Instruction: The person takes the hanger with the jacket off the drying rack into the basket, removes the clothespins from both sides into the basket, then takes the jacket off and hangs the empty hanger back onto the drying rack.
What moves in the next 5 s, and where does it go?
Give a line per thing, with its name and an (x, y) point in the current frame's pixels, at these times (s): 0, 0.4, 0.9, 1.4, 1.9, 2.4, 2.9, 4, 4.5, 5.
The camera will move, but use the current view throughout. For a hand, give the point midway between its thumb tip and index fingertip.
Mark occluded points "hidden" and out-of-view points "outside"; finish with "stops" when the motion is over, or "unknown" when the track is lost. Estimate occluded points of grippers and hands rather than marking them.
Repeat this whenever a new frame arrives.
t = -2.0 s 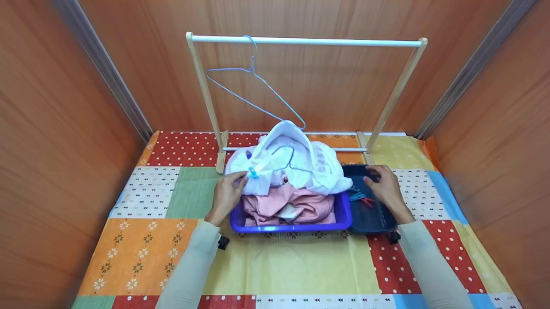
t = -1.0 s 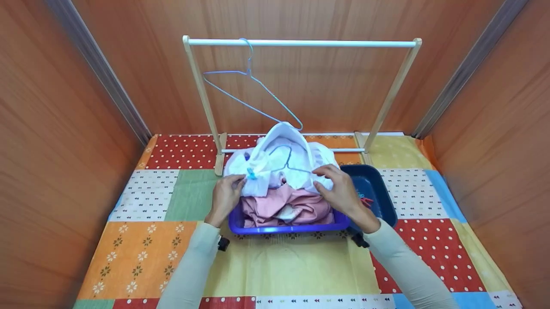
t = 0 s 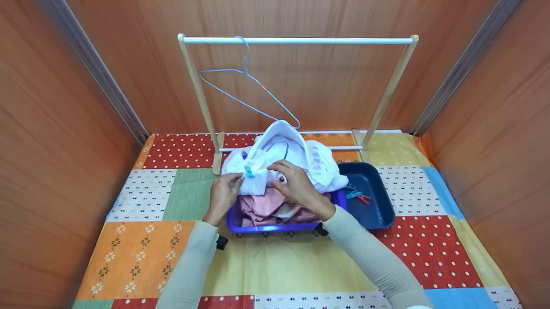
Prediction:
teal clothespin: (248, 172) (248, 172) (248, 172) (249, 171) (249, 174) (245, 168) (252, 174) (296, 175) (321, 169) (349, 166)
right hand: (264, 175) (253, 173) (243, 173) (241, 173) (242, 172) (238, 170) (244, 175) (287, 174) (313, 169) (341, 165)

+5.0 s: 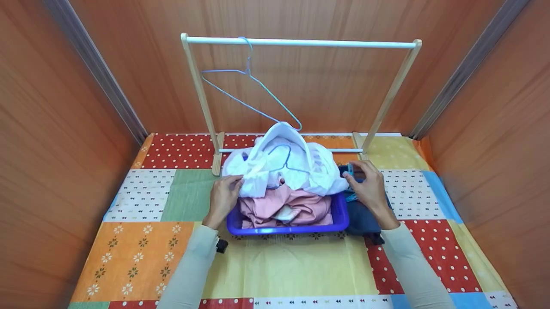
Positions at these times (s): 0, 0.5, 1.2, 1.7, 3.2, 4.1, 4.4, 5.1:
teal clothespin: (351, 169) (363, 172) (365, 180) (362, 184) stops
right hand: (342, 168) (356, 171) (360, 177) (360, 178) (313, 171) (300, 174) (304, 174) (317, 176)

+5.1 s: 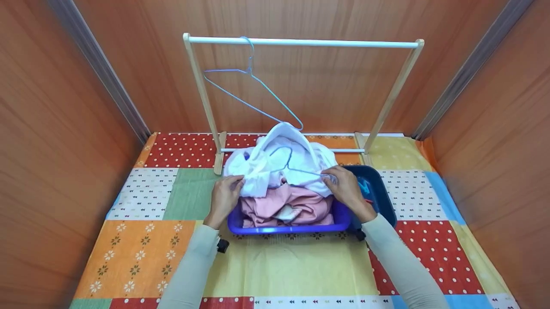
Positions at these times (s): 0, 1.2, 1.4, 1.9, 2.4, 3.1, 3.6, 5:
right hand: (318, 176) (338, 176) (340, 177) (345, 178) (346, 181) (345, 180) (336, 177) (338, 175)

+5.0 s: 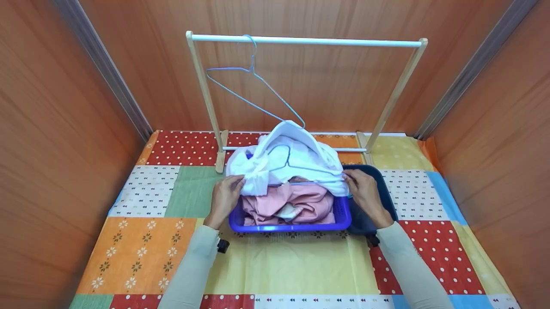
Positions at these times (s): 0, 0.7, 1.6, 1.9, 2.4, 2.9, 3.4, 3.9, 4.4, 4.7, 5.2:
blue wire hanger: (288, 172) (291, 170) (308, 169) (314, 168) (328, 165) (341, 156) (362, 143) (377, 123) (378, 105) (372, 94) (365, 84)
left hand: (241, 178) (239, 179) (233, 184) stops
right hand: (340, 174) (348, 171) (367, 169) (375, 169) (389, 168) (403, 165) (422, 160) (436, 150) (438, 136) (432, 127) (421, 114)

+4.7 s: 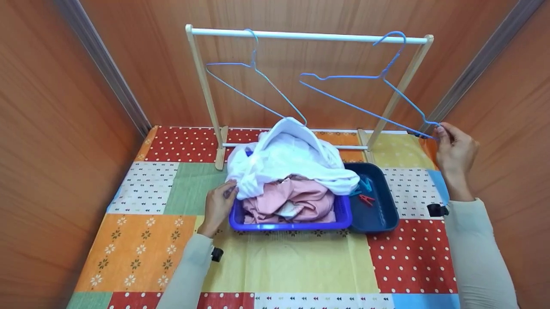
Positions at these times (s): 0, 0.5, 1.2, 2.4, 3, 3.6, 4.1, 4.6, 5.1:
blue wire hanger: (376, 91) (368, 80) (359, 76) (348, 86) (337, 85) stops
right hand: (436, 125) (425, 112) (414, 105) (404, 109) (414, 116) (392, 145) (358, 166) (343, 179) (342, 175)

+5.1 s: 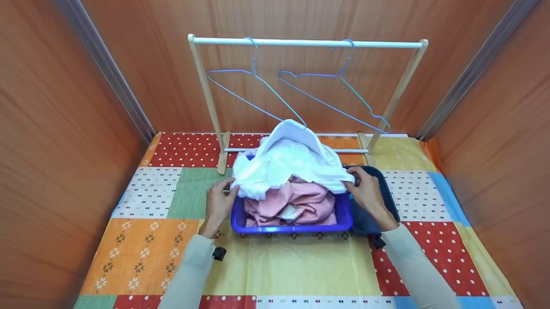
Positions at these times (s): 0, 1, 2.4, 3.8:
left hand: (233, 183) (275, 202) (237, 156) (249, 146)
right hand: (341, 178) (294, 208) (320, 148) (320, 141)

